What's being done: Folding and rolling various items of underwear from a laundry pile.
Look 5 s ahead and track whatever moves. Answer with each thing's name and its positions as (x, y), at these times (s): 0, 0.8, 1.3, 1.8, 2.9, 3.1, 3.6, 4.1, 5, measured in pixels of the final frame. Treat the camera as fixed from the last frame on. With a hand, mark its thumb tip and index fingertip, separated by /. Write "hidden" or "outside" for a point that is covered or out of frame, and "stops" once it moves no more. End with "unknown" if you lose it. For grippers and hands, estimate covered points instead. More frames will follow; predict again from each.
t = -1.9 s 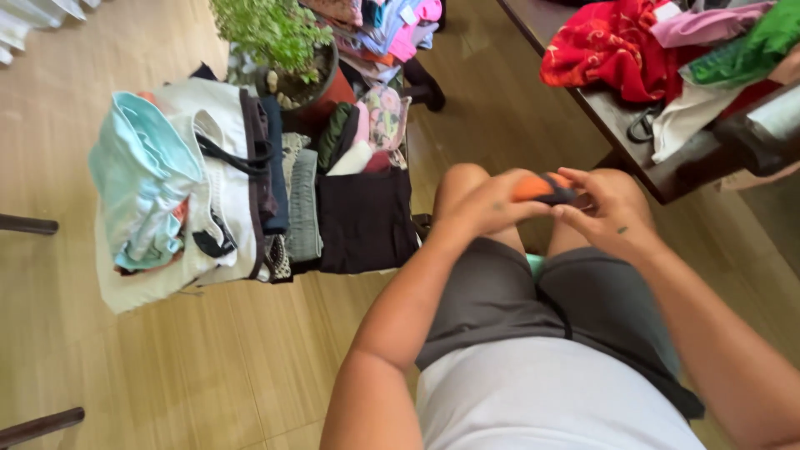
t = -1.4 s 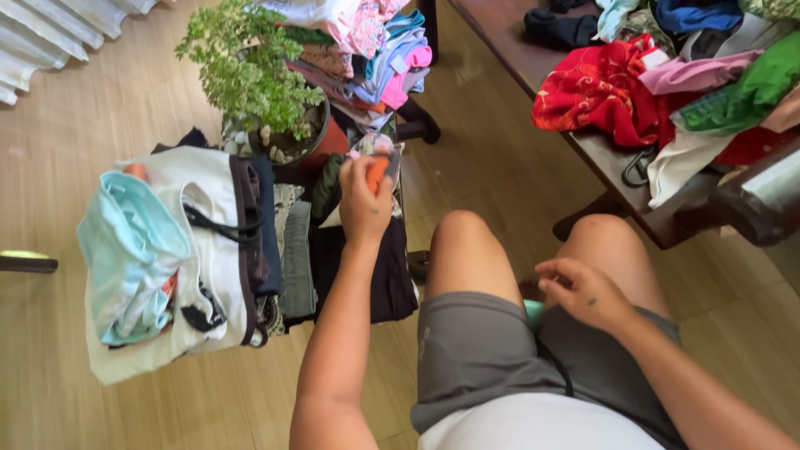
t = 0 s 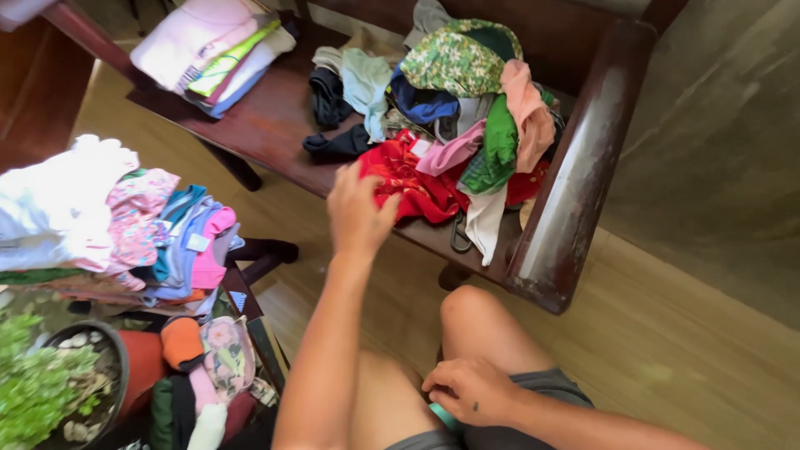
pink underwear with purple print: (450, 151) (450, 151) (446, 116) (341, 225) (423, 375) (417, 355) (428, 377) outside outside
left hand: (397, 198)/(380, 181) (423, 186)/(416, 178) (407, 104)/(402, 105) (316, 158)/(302, 146) (433, 376)/(413, 381) (420, 341)/(412, 334) (390, 396)/(408, 379) (260, 415)/(285, 438) outside/(341, 444)
right hand: (435, 396)/(429, 389) (440, 396)/(432, 388) (443, 397)/(434, 390) (422, 347)/(414, 317) (437, 364)/(425, 352) (445, 355)/(431, 333) (456, 353)/(462, 334) outside (582, 403)/(594, 394)

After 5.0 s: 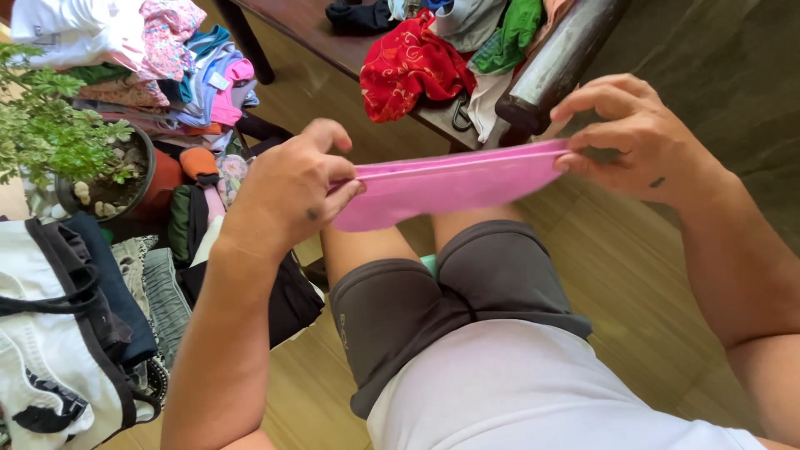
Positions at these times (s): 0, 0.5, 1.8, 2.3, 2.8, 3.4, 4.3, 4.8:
pink underwear with purple print: (450, 185) (483, 190) (495, 236) (497, 235) (503, 227) (496, 219) (482, 208) (472, 199)
left hand: (362, 185)/(354, 181) (376, 200)/(371, 189) (451, 196)/(454, 186) (440, 203)/(437, 194) (464, 288)/(477, 271) (440, 265)/(444, 260) (473, 243)/(466, 241) (466, 227)/(460, 226)
right hand: (555, 166)/(567, 153) (612, 140)/(610, 128) (565, 253)/(556, 244) (569, 275)/(567, 267) (574, 270)/(564, 261) (571, 236)/(564, 230) (525, 235)/(524, 229) (512, 219)/(510, 216)

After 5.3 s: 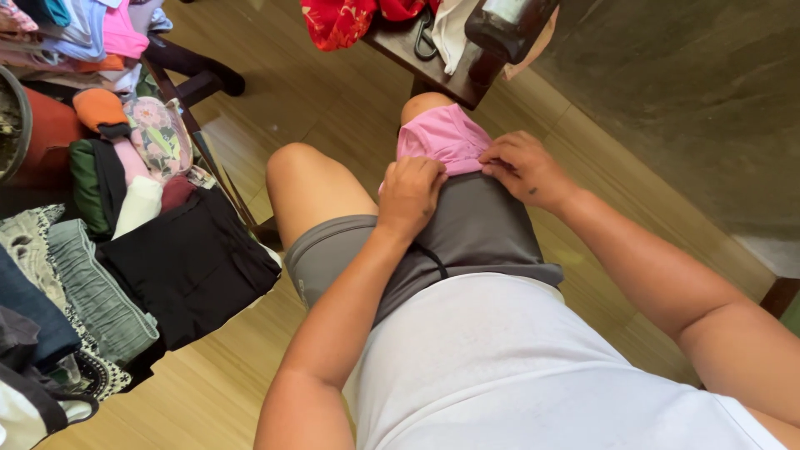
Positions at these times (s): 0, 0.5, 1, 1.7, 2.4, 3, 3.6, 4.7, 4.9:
pink underwear with purple print: (444, 141) (447, 152) (449, 147) (439, 139) (417, 182) (440, 182) (429, 171) (398, 148) (402, 153)
left hand: (448, 178)/(442, 170) (447, 180)/(443, 165) (441, 158)/(433, 148) (402, 118)/(392, 105) (385, 143)/(373, 125) (417, 153)/(409, 120) (436, 156)/(432, 149) (401, 153)/(400, 149) (398, 162)/(400, 159)
right hand: (486, 170)/(485, 160) (470, 154)/(473, 154) (466, 152)/(464, 147) (443, 129)/(447, 124) (425, 167)/(417, 160) (448, 149)/(445, 155) (443, 152)/(435, 140) (424, 144)/(414, 138) (424, 146)/(418, 138)

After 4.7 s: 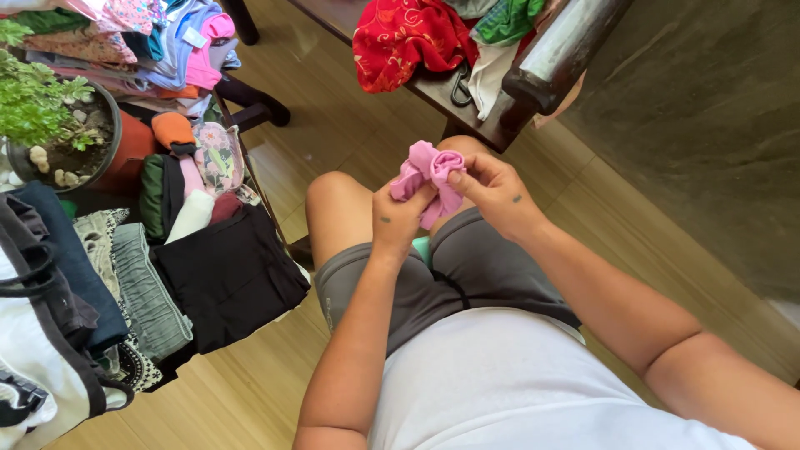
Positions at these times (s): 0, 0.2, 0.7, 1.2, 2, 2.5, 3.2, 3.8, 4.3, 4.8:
pink underwear with purple print: (430, 176) (432, 181) (434, 205) (427, 185) (430, 198) (419, 192) (458, 184) (446, 190) (431, 172) (492, 197)
left hand: (432, 181)/(431, 177) (429, 189)/(430, 186) (419, 192)/(437, 188) (423, 176)/(417, 179) (394, 176)/(421, 176) (377, 172)/(404, 175) (452, 168)/(442, 176) (417, 161)/(435, 169) (439, 160)/(426, 179) (480, 212)/(482, 178)
right hand: (455, 175)/(445, 168) (454, 176)/(448, 168) (454, 192)/(452, 181) (459, 179)/(450, 181) (450, 175)/(438, 180) (440, 199)/(446, 192) (482, 165)/(458, 166) (464, 159)/(439, 163) (448, 171)/(427, 182) (483, 167)/(476, 192)

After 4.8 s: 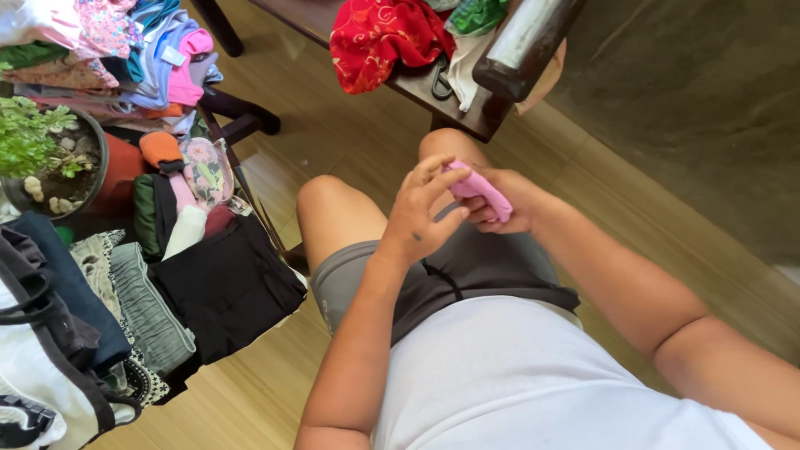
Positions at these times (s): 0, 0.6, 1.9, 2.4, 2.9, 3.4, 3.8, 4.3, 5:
pink underwear with purple print: (479, 189) (497, 218) (485, 190) (476, 181) (467, 175) (473, 176) (466, 170) (464, 173) (481, 189)
left hand: (464, 206)/(462, 172) (485, 216)/(481, 203) (479, 195)/(460, 186) (475, 185)/(458, 181) (443, 173)/(444, 166) (463, 178)/(446, 168) (456, 165)/(447, 163) (440, 178)/(439, 168) (471, 206)/(451, 188)
right hand: (467, 159)/(462, 185) (503, 198)/(508, 229) (499, 187)/(492, 192) (490, 175)/(501, 169) (486, 169)/(488, 157) (494, 180)/(488, 175) (487, 163)/(498, 158) (491, 167)/(487, 162) (496, 199)/(496, 171)

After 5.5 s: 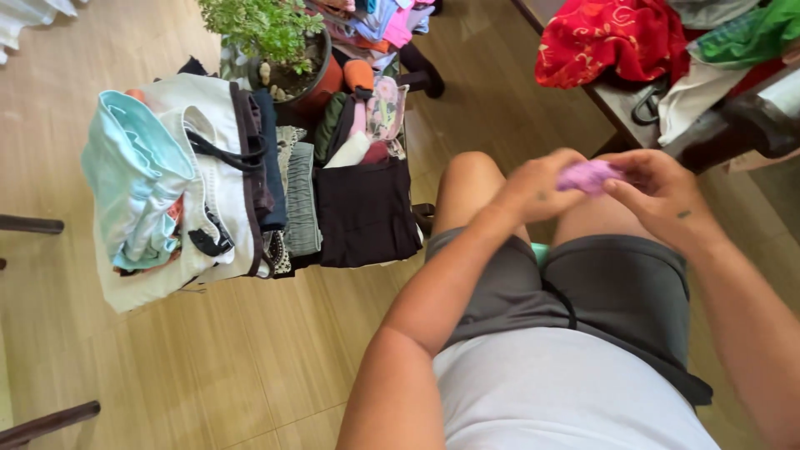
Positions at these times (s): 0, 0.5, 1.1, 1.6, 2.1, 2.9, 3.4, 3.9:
pink underwear with purple print: (589, 176) (344, 130) (318, 115) (305, 139) stops
left hand: (589, 195)/(584, 161) (359, 136)/(333, 120) (345, 132)/(331, 119) (470, 105)/(462, 90) (603, 76)/(605, 18) outside outside outside
right hand: (606, 188)/(612, 167) (544, 227)/(541, 219) (531, 224)/(528, 218) (517, 207)/(514, 205) (506, 214)/(503, 212) (509, 230)/(505, 229) unknown

